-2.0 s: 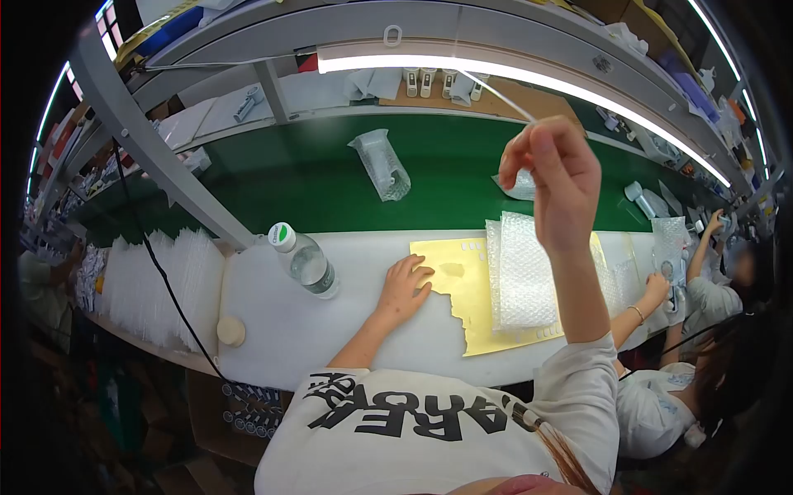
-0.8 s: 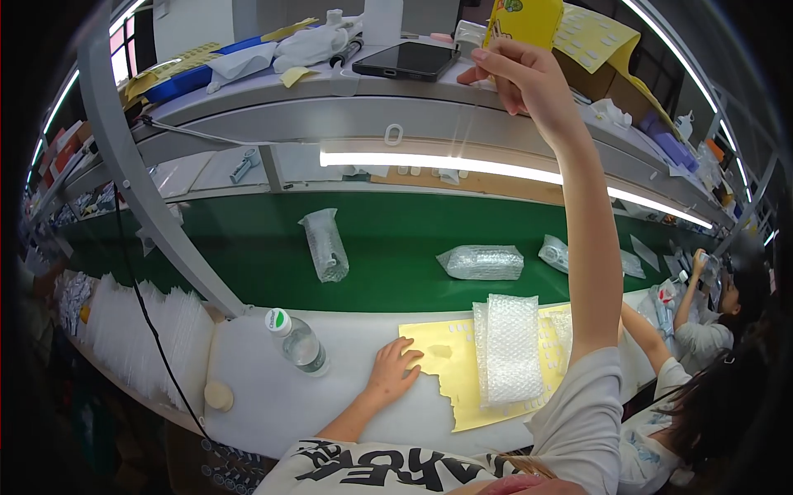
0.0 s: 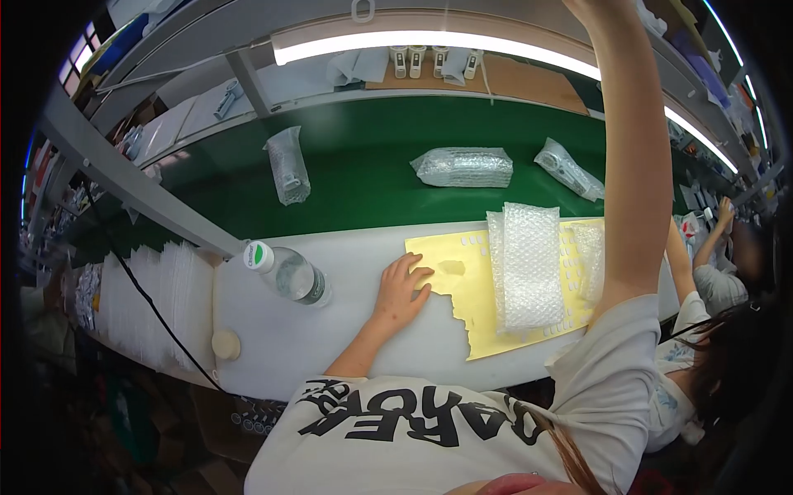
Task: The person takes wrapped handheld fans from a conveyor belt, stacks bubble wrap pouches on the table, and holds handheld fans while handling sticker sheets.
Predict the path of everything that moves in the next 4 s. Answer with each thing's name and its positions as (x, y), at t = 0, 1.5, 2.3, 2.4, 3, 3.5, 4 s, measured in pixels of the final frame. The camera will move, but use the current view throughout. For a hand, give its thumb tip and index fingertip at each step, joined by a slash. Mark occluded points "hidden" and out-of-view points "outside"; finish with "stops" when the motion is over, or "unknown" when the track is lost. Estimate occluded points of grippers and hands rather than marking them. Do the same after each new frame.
thin white strip: (484, 72) (524, 54) stops
bubble-wrapped handheld fan: (570, 170) (519, 120) (481, 110) (482, 112) (535, 191) stops
yellow sticker sheet: (486, 287) (486, 287) (486, 287) (486, 287) (486, 287) (486, 287) (543, 248)
right hand: outside (509, 118)/(517, 98) (466, 114)/(491, 108) (463, 125)/(489, 112) (457, 225)/(458, 205) (480, 247)/(486, 228) (500, 241)/(510, 221)

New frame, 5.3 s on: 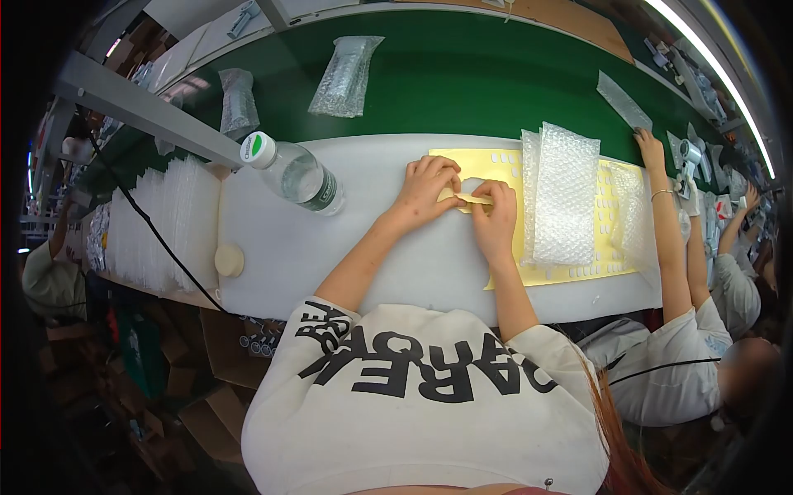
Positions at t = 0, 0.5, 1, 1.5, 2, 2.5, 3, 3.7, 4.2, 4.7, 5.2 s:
yellow sticker sheet: (518, 217) (519, 222) (518, 225) (519, 225) (519, 227) (526, 233) stops
torn yellow backing paper scrap: hidden hidden hidden hidden hidden hidden (451, 215) (452, 195) (457, 203) (470, 212) (478, 236)
left hand: (461, 206)/(456, 191) (465, 215)/(454, 202) (462, 220)/(444, 207) (462, 220)/(456, 205) (458, 216)/(461, 212) (464, 232)/(464, 227) (461, 232)/(459, 232) (441, 191)/(447, 186) (454, 194)/(457, 179) (465, 206)/(468, 195) (472, 225)/(473, 222)
right hand: (479, 203)/(476, 195) (479, 210)/(476, 201) (471, 214)/(465, 209) (481, 214)/(475, 198) (489, 219)/(483, 194) (496, 212)/(489, 201) (500, 209)/(490, 203) (496, 211)/(486, 208) (487, 211)/(486, 212) (490, 212)/(490, 210) (485, 219)/(485, 221)

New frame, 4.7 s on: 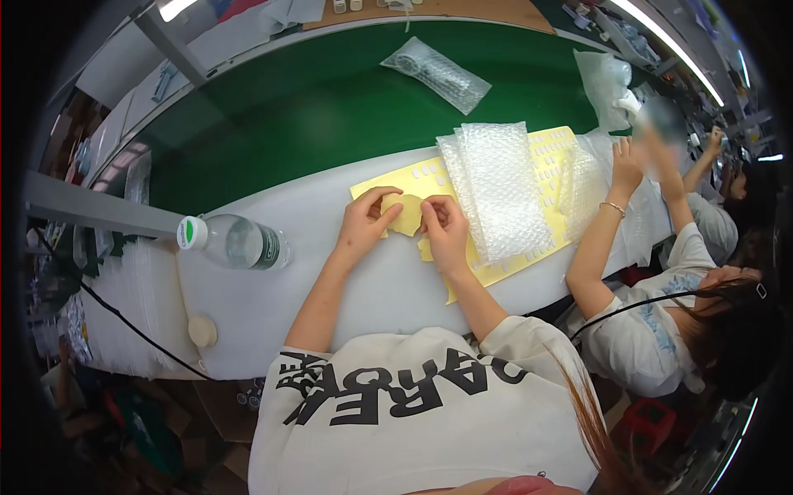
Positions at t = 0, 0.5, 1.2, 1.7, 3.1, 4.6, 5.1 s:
torn yellow backing paper scrap: (404, 213) (418, 234) (410, 232) (403, 220) (406, 232) (405, 219) (397, 218)
left hand: (398, 209)/(399, 197) (409, 225)/(409, 222) (395, 227)/(391, 224) (389, 219)/(381, 208) (401, 236)/(402, 237) (394, 224)/(393, 221) (386, 221)/(387, 216)
right hand: (424, 208)/(423, 206) (421, 215)/(422, 217) (420, 214)/(422, 210) (418, 212)/(416, 205) (412, 222)/(413, 228) (408, 224)/(411, 227) (410, 224)/(415, 215)

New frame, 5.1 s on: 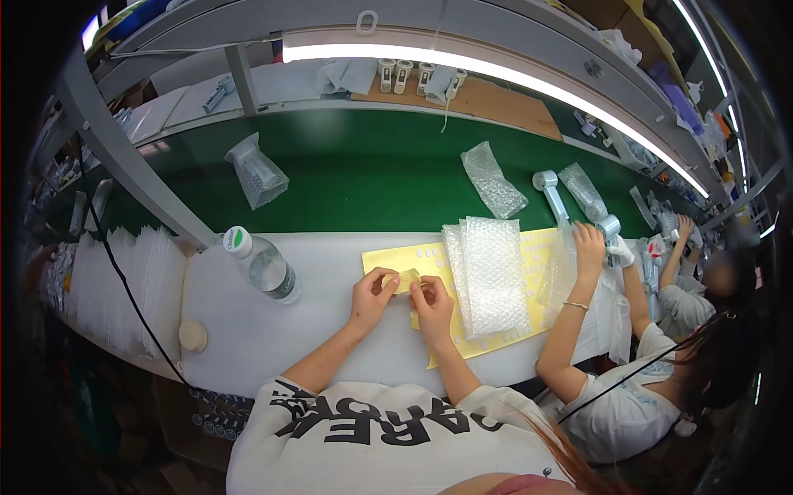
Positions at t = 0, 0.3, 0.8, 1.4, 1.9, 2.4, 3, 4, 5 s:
clear bubble wrap pouch: (493, 181) (493, 181) (493, 181) (440, 175) (381, 217) (386, 237) (366, 254) (363, 252) (388, 310)
light blue handheld fan: (550, 194) (550, 194) (550, 194) (550, 194) (550, 194) (479, 182) (429, 178) (451, 293) (126, 380)
left hand: (396, 281)/(396, 277) (392, 280)/(394, 270) (399, 293)/(406, 282) (404, 293)/(408, 282) (378, 262)/(363, 240) (385, 275)/(367, 237) (494, 463)/(519, 477) (397, 305)/(396, 280) (121, 394)/(119, 299)
right hand: (414, 289)/(419, 283) (430, 283)/(436, 279) (614, 39)/(621, 22) (430, 183)/(435, 174) (396, 231)/(391, 215) (487, 208)/(500, 201) (436, 212)/(444, 192) (480, 276)/(420, 281) (429, 338)/(410, 342)

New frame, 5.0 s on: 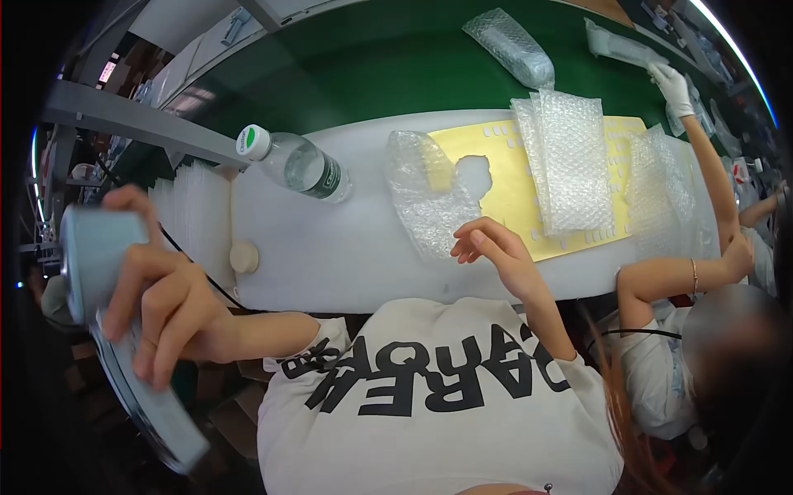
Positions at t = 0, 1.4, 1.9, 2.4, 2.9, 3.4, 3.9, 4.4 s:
clear bubble wrap pouch: (429, 196) (416, 185) (407, 182) (396, 178) (393, 171) (396, 144) (388, 220) (447, 170)
light blue handheld fan: (124, 328) (458, 186) (478, 182) (461, 196) (476, 252) (489, 268) (579, 196) (565, 202)
left hand: (106, 345)/(88, 253) (440, 245)/(441, 235) (431, 227)/(432, 222) (430, 211)/(427, 208) (426, 192)/(427, 187) (470, 203)/(471, 205) (520, 225)/(521, 225) (493, 154)/(499, 163)
right hand: (479, 229)/(458, 234) (494, 197)/(440, 213) (512, 188)/(467, 204) (484, 238)/(488, 193) (519, 268)/(542, 216) (515, 268)/(534, 217) (597, 218)/(604, 188) (595, 242)/(616, 207)

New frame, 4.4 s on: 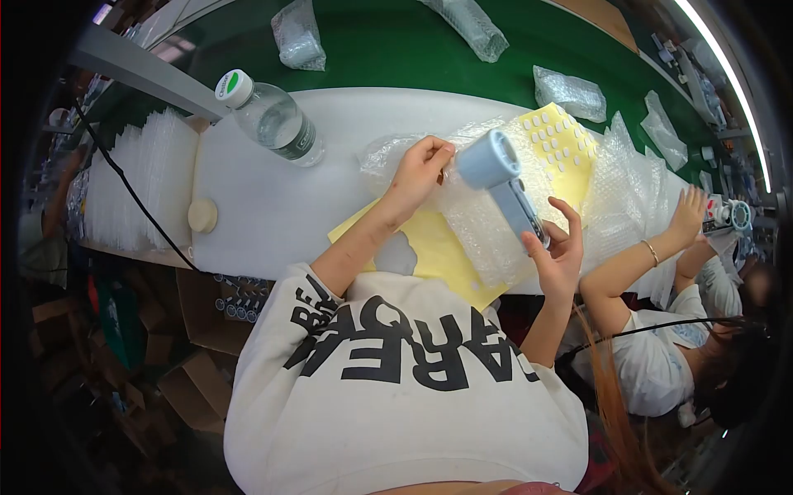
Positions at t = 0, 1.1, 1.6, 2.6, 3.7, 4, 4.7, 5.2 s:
yellow sticker sheet: (461, 225) (461, 225) (461, 225) (450, 216) (445, 192) stops
clear bubble wrap pouch: (409, 155) (671, 100) (475, 42) outside stops
light blue handheld fan: (506, 186) hidden (466, 52) outside stops
clear bubble wrap pouch: (664, 130) (664, 130) (664, 130) (664, 130) (664, 130) (664, 130) (601, 135) (509, 183)
stack of bubble wrap pouches: (498, 210) (498, 210) (498, 210) (498, 210) (494, 184) stops
left hand: (449, 152)/(453, 160) (629, 90)/(634, 91) (466, 55)/(442, 33) (396, 246)/(381, 202) (445, 152)/(443, 116) (449, 147)/(445, 116) (442, 135)/(436, 112) (444, 149)/(435, 123)
right hand: (532, 235)/(554, 207) (584, 141)/(535, 132) (508, 76)/(502, 52) (549, 124)/(568, 135) (526, 206)/(548, 203) (546, 105)/(553, 103) (631, 143)/(641, 129) (537, 181)/(540, 180)

